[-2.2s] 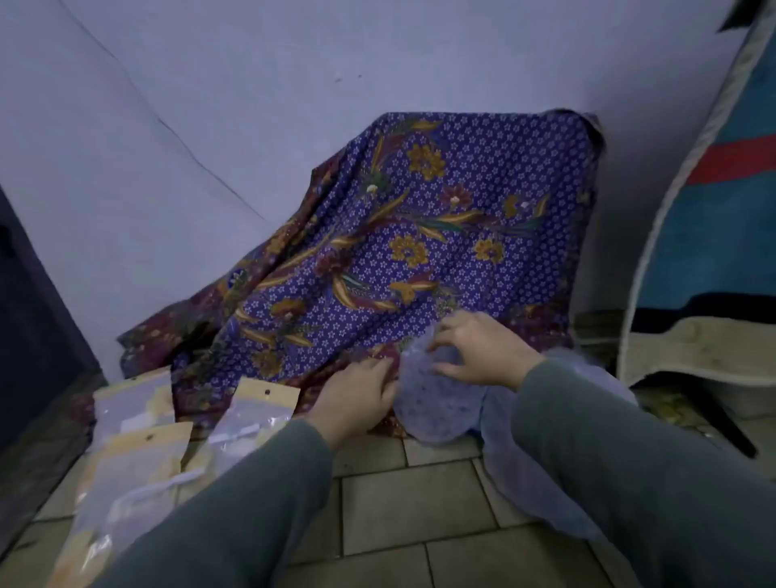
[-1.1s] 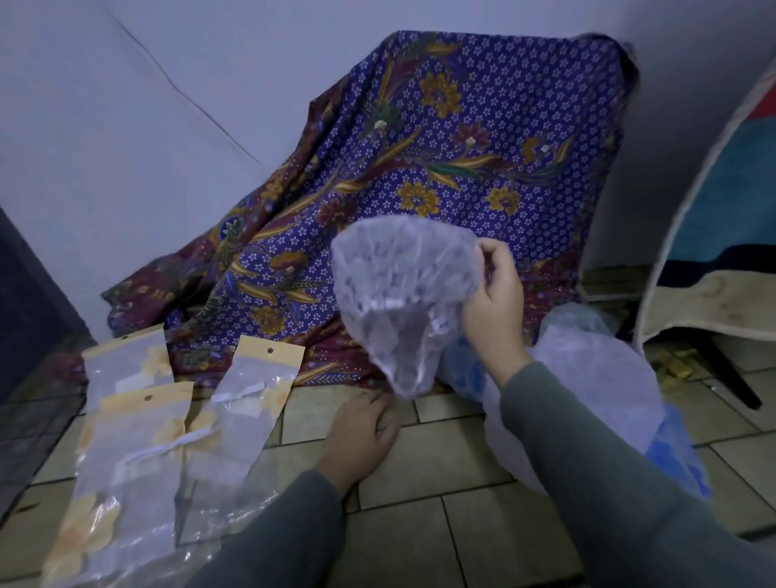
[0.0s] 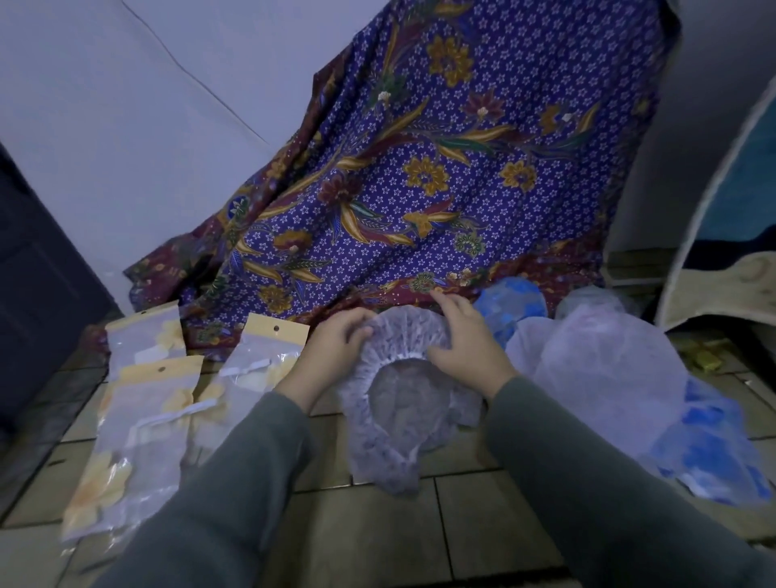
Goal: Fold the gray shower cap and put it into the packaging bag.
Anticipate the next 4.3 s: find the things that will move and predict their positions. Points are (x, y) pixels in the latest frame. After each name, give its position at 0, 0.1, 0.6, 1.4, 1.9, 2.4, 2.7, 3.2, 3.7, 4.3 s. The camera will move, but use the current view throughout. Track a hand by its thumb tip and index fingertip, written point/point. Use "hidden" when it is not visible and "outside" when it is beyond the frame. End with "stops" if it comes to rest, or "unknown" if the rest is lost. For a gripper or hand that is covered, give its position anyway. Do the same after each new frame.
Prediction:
gray patterned shower cap: (404, 394) (395, 400) (387, 392) (392, 425) (388, 433) (400, 455) (392, 451) (404, 455) (408, 462) (398, 454)
left hand: (370, 328)/(381, 329) (376, 325)/(388, 322) (367, 358)/(335, 350) (389, 397)/(356, 341) (353, 402)/(326, 379) (378, 371)/(386, 365) (370, 349)/(370, 357) (395, 358)/(393, 358) (397, 361)/(394, 360) (364, 381)/(370, 374)
right hand: (427, 342)/(428, 287) (407, 329)/(405, 292) (455, 363)/(452, 354) (421, 406)/(450, 387) (420, 410)/(423, 390) (428, 377)/(435, 359) (428, 364)/(431, 366) (425, 357)/(424, 359) (417, 365)/(424, 350) (411, 406)/(413, 378)

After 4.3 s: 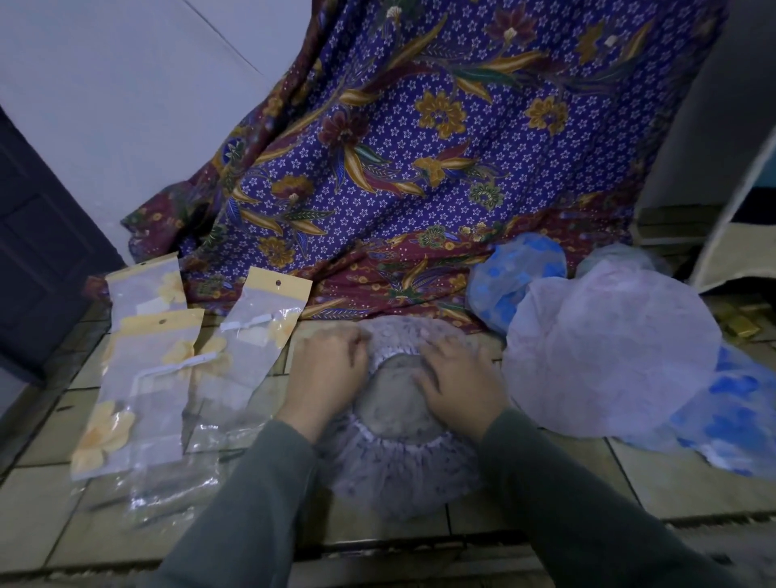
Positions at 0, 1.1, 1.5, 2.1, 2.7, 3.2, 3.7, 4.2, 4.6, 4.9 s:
gray patterned shower cap: (400, 412) (410, 398) (396, 366) (396, 377) (399, 370) (397, 374) (388, 395) (381, 366) (397, 351) (397, 358)
left hand: (366, 338)/(373, 332) (415, 445)/(383, 383) (390, 439)/(383, 403) (351, 359)/(329, 336) (397, 377)/(375, 340) (397, 383)/(376, 344) (355, 386)/(350, 368) (343, 352)/(339, 337) (391, 388)/(382, 354) (383, 389)/(379, 352)
right hand: (415, 366)/(419, 337) (430, 494)/(418, 434) (433, 397)/(428, 387) (445, 367)/(453, 351) (398, 375)/(397, 358) (415, 373)/(411, 342) (431, 359)/(433, 336) (423, 311)/(409, 269) (390, 391)/(393, 356) (403, 415)/(399, 394)

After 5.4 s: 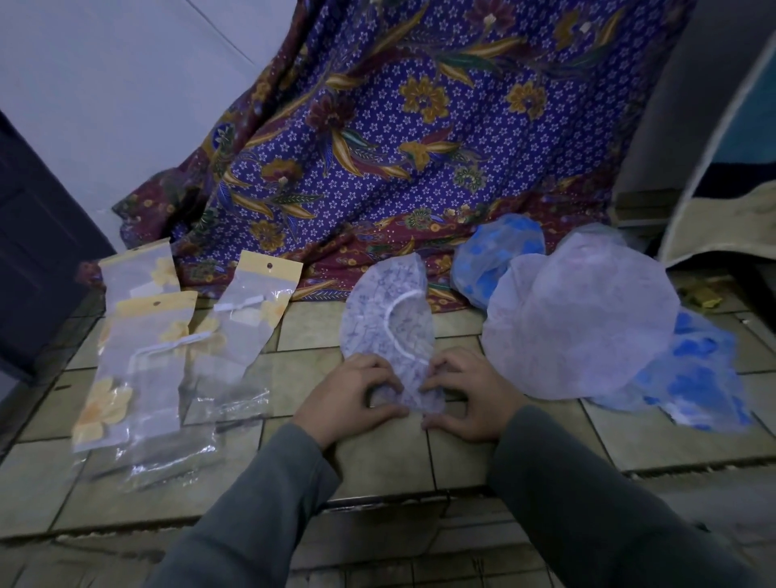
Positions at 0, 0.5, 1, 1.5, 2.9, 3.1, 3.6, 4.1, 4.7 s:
gray patterned shower cap: (390, 327) (390, 319) (386, 319) stops
left hand: (411, 407)/(404, 390) (413, 387)/(407, 387) (400, 380)/(399, 378) (403, 386)/(402, 387) (388, 361)/(381, 354) (391, 367)/(387, 367) (387, 379)/(383, 359) (377, 363)/(373, 368) (378, 358)/(376, 358)
right hand: (418, 419)/(418, 390) (425, 380)/(423, 372) (422, 369)/(428, 360) (420, 377)/(427, 376) (417, 350)/(422, 352) (418, 358)/(421, 363) (410, 366)/(421, 368) (416, 358)/(423, 365) (415, 348)/(418, 346)

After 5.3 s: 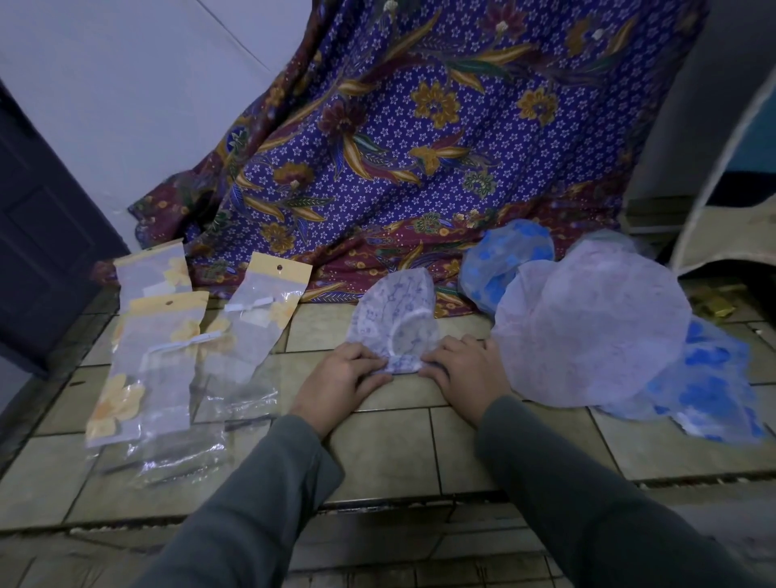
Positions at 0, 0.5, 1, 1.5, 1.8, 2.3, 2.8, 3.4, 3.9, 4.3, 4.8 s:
gray patterned shower cap: (395, 321) (400, 322) (400, 323) (404, 325) (406, 325) (411, 337) (412, 335) (418, 336) stops
left hand: (392, 373)/(384, 365) (385, 362)/(382, 368) (383, 355)/(381, 351) (389, 373)/(384, 356) (388, 367)/(385, 358) (386, 366)/(382, 372) (385, 353)/(378, 348) (403, 369)/(398, 352) (395, 362)/(394, 362) (394, 354)/(391, 345) (394, 346)/(394, 340)
right hand: (420, 360)/(420, 352) (428, 349)/(428, 352) (427, 341)/(427, 339) (423, 364)/(424, 356) (423, 359)/(423, 351) (435, 367)/(439, 376) (430, 350)/(431, 348) (419, 369)/(425, 350) (430, 356)/(430, 351) stops

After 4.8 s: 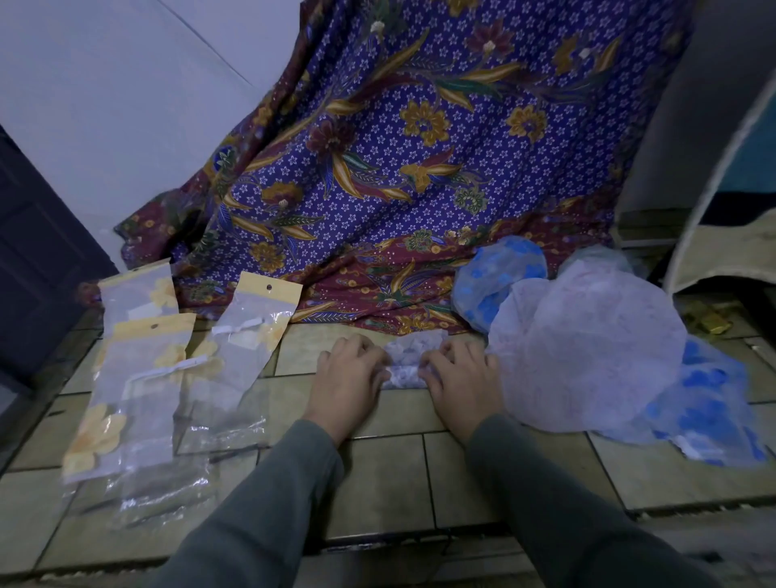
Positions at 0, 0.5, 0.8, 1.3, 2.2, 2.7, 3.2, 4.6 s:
gray patterned shower cap: (410, 361) (411, 363) (410, 378) (410, 375) (406, 374) (412, 376) (408, 368) (321, 361)
left hand: (386, 369)/(386, 362) (395, 385)/(391, 369) (391, 397)/(389, 388) (389, 377)/(389, 374) (387, 368)/(391, 365) (391, 380)/(387, 381) (390, 359)/(388, 353) (255, 391)/(242, 402)
right hand: (425, 374)/(426, 369) (426, 378)/(422, 361) (426, 393)/(421, 379) (427, 374)/(421, 373) (434, 373)/(426, 369) (432, 375)/(427, 367) (435, 354)/(435, 344) (338, 374)/(351, 380)

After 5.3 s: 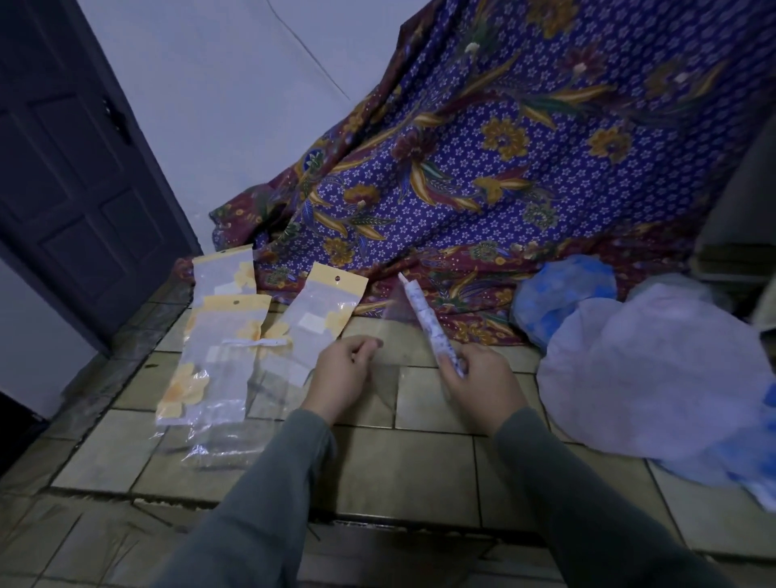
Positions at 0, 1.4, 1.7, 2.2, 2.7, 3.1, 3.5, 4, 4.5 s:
gray patterned shower cap: (432, 325) (404, 364) (392, 376) (395, 366) (414, 367) (430, 365) (452, 369) (449, 366) (421, 291)
clear plastic bag with white strip: (386, 343) (463, 379) (465, 379) (461, 369) (459, 371) (463, 368) (471, 371) (464, 366) (436, 296)
left hand: (372, 340)/(381, 343) (407, 358)/(400, 357) (385, 370)/(378, 368) (383, 353)/(380, 350) (396, 368)/(394, 357) (408, 345)/(399, 336) (429, 332)/(433, 347) (399, 357)/(395, 343) (397, 361)/(393, 347)
right hand: (447, 350)/(453, 368) (437, 389)/(433, 360) (434, 378)/(428, 370) (439, 367)/(436, 354) (449, 370)/(449, 357) (454, 366)/(453, 351) (451, 365)/(452, 350) (464, 352)/(464, 342) (432, 280)/(437, 272)

